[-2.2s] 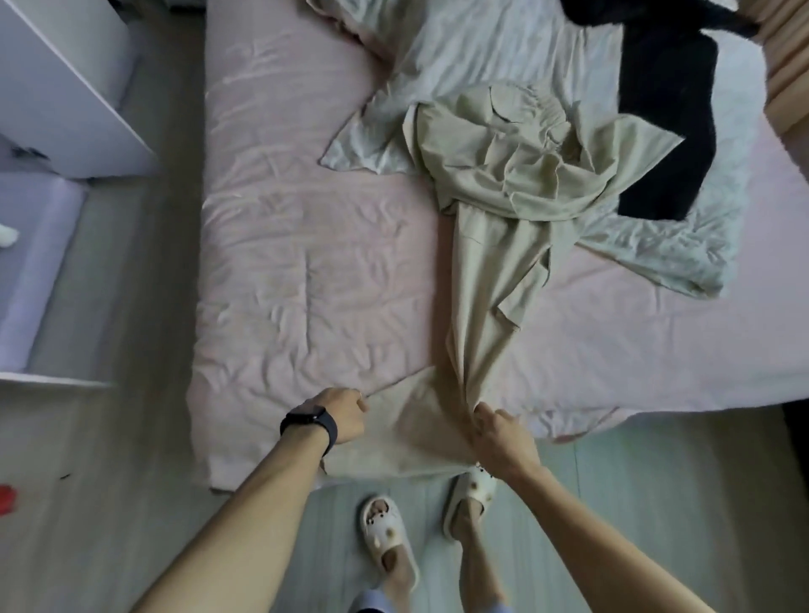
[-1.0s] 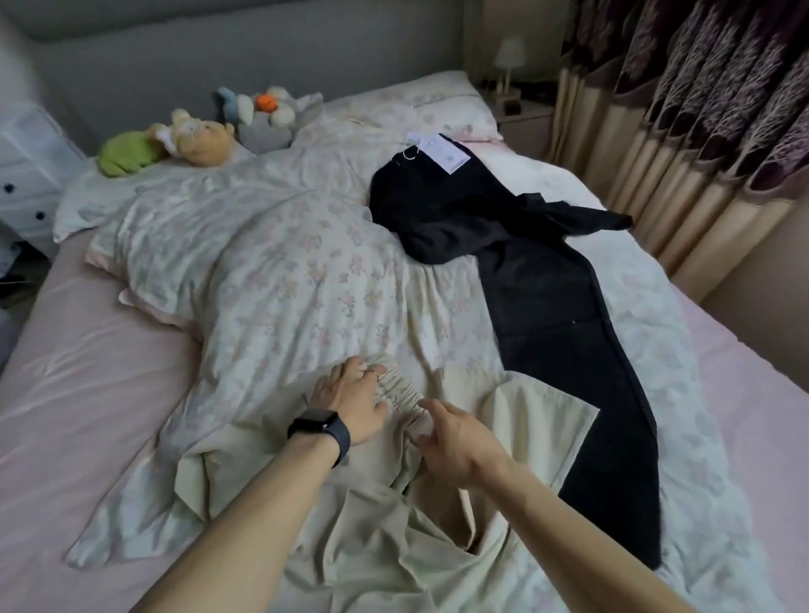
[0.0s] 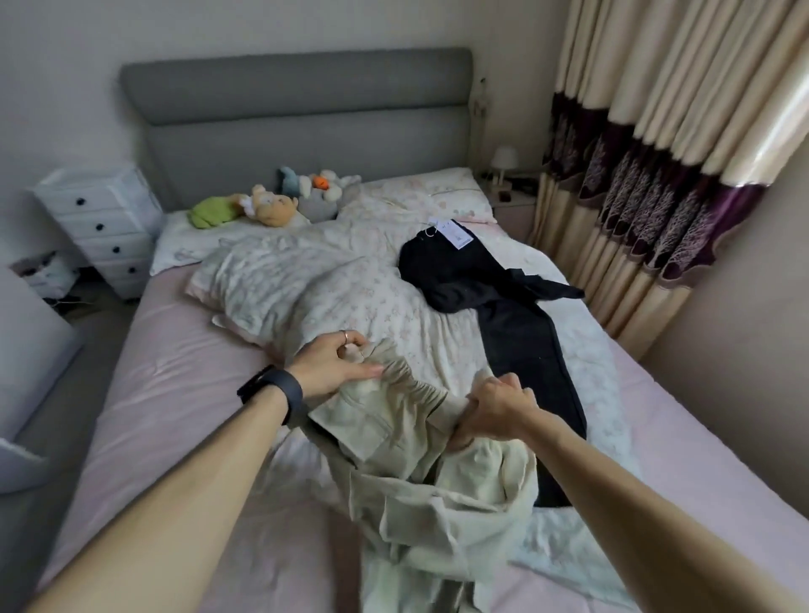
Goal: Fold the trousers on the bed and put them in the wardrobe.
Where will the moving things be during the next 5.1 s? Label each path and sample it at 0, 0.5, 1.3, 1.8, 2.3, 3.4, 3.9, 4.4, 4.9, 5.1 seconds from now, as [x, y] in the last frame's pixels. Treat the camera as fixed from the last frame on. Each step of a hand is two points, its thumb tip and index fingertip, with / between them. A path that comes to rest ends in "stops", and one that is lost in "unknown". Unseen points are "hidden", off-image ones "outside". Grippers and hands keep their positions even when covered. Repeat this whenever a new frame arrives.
beige cargo trousers: [423, 493] outside hidden hidden hidden hidden hidden hidden hidden hidden
right hand: [442, 449]/[469, 428] outside unknown

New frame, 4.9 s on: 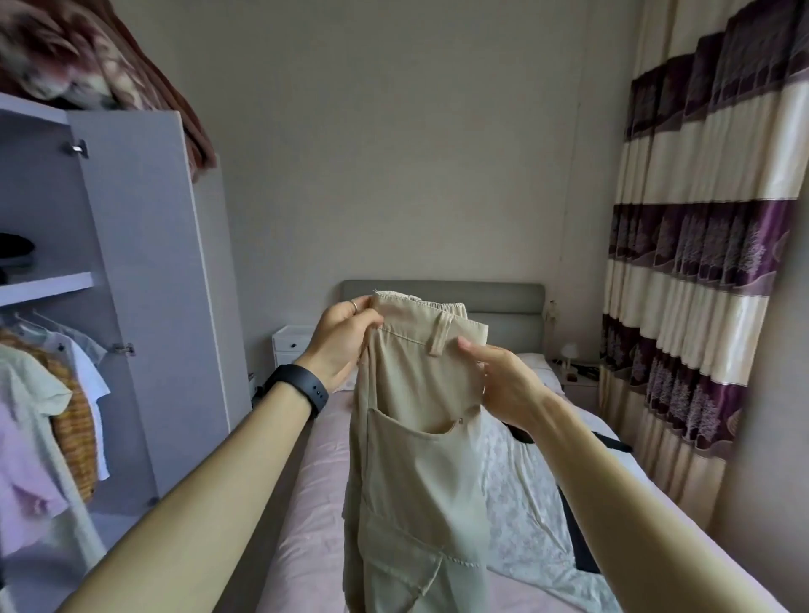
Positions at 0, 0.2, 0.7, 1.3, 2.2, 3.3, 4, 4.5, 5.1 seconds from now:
beige cargo trousers: [417, 493] [414, 530] outside outside [469, 588] [448, 519] [447, 581] [454, 608] outside
left hand: [382, 324]/[397, 313] [364, 318]/[385, 303] [386, 406]/[368, 378] [445, 526]/[435, 558] [429, 405]/[419, 406] [422, 450]/[418, 443] outside outside outside
right hand: [448, 350]/[439, 352] [453, 354]/[439, 352] [518, 470]/[526, 447] outside [493, 419]/[506, 417] [461, 455]/[460, 449] outside outside outside

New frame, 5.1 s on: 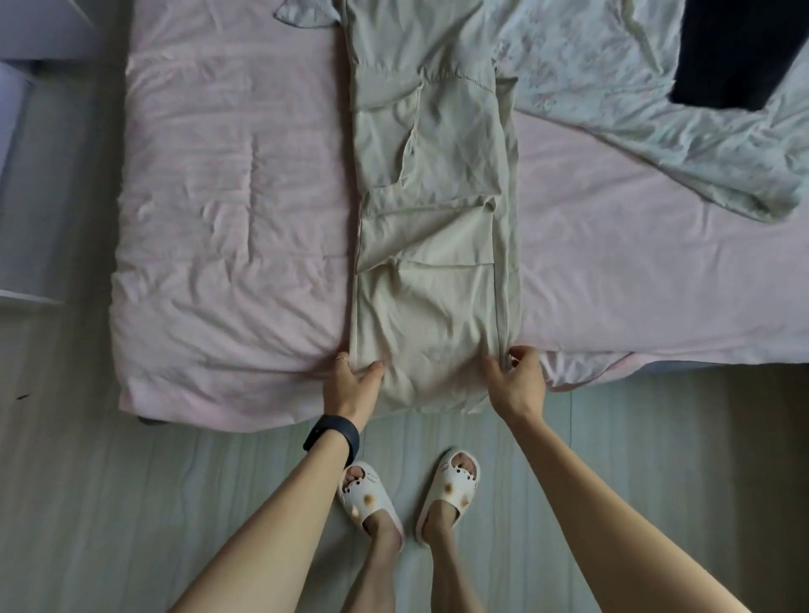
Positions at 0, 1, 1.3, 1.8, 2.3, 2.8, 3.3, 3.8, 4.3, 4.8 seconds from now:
beige cargo trousers: [432, 183] [438, 187] [442, 168] [434, 140] [430, 117] [461, 68] [451, 97] [439, 130] [444, 155] [459, 213]
left hand: [378, 364]/[360, 359] [364, 374]/[351, 352] [422, 264]/[400, 226] [429, 207]/[416, 190] [464, 80]/[473, 43] [453, 87]/[449, 61] [428, 139]/[422, 107] [384, 269]/[371, 244] [395, 378]/[377, 380] [399, 465]/[382, 452]
right hand: [486, 355]/[508, 353] [516, 346]/[525, 339] [504, 256]/[514, 231] [492, 195]/[505, 186] [495, 51]/[488, 88] [508, 43]/[519, 39] [453, 147]/[471, 108] [478, 285]/[500, 250] [494, 357]/[508, 355] [547, 402]/[518, 422]

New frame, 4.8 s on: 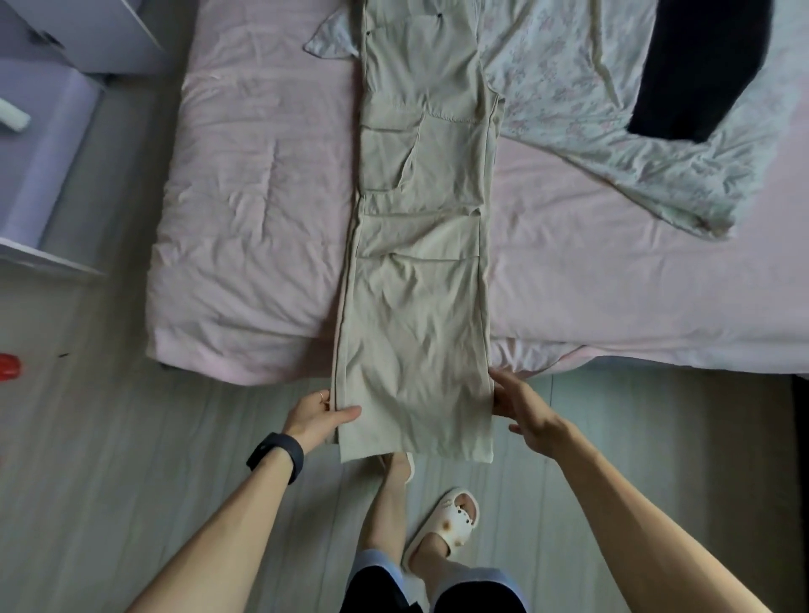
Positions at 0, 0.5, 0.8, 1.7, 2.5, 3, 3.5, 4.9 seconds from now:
beige cargo trousers: [421, 209] [414, 241] [399, 262] [403, 286] [396, 287] [389, 293] [332, 273] [392, 87]
left hand: [363, 415]/[351, 406] [332, 432]/[322, 451] [332, 432]/[319, 450] [366, 446]/[355, 435] [318, 468]/[331, 465] [314, 515]/[325, 481] [175, 507]/[190, 506] outside
right hand: [490, 372]/[468, 390] [454, 435]/[453, 437] [453, 446]/[460, 450] [449, 465]/[450, 474] [474, 488]/[488, 506] [479, 546]/[480, 503] [505, 541]/[489, 511] outside

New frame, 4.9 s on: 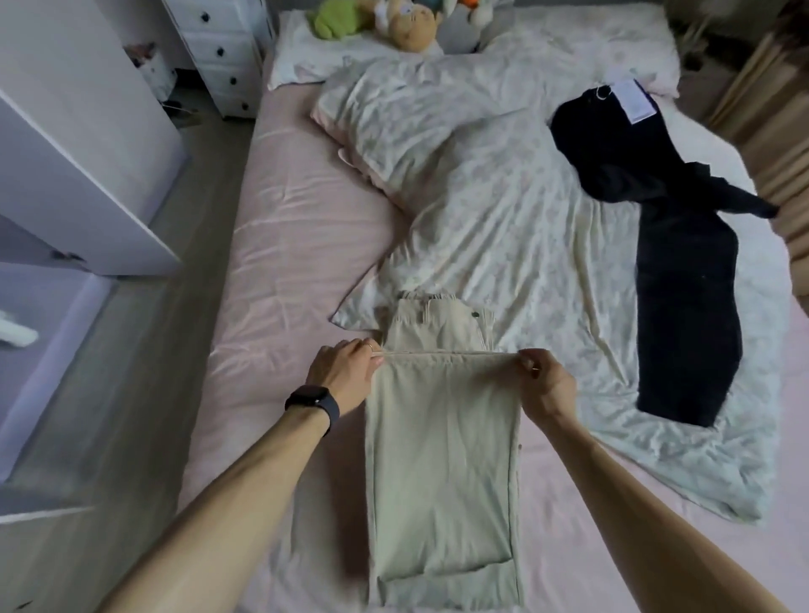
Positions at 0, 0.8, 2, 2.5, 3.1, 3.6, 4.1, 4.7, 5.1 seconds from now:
beige cargo trousers: [442, 461] [442, 391] [440, 394] [442, 394] [442, 405] [444, 405] [446, 412] [457, 558] [455, 527]
left hand: [376, 353]/[374, 355] [389, 294]/[386, 300] [401, 300]/[395, 291] [428, 334]/[434, 307] [419, 479]/[427, 443] [423, 554]/[426, 501] [396, 550]/[409, 503] outside [427, 571]/[419, 561]
right hand: [527, 361]/[519, 354] [489, 303]/[485, 297] [462, 336]/[472, 313] [453, 336]/[457, 312] [445, 483]/[449, 450] [440, 546]/[454, 493] [468, 529]/[454, 502] outside [506, 534]/[491, 525]

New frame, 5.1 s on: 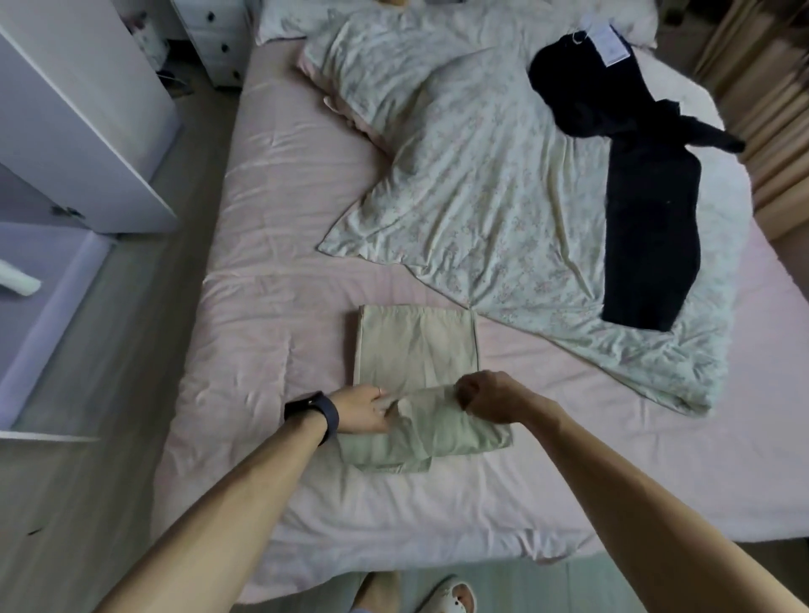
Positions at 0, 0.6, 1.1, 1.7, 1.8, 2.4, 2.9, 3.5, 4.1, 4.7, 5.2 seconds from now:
beige cargo trousers: [420, 389] [417, 359] [422, 351] [418, 351] [416, 353] [415, 359] [412, 366] [113, 236] hidden hidden outside
left hand: [394, 424]/[388, 420] [379, 312]/[372, 301] [411, 349]/[411, 315] [398, 349]/[372, 317] [400, 350]/[370, 315] [403, 354]/[372, 331] [395, 366]/[364, 333] outside unknown
right hand: [467, 397]/[455, 395] [458, 310]/[455, 306] [419, 332]/[425, 310] [437, 342]/[474, 320] [436, 343]/[475, 320] [434, 353]/[459, 337] [427, 351]/[443, 326] [31, 220]/[31, 106] unknown

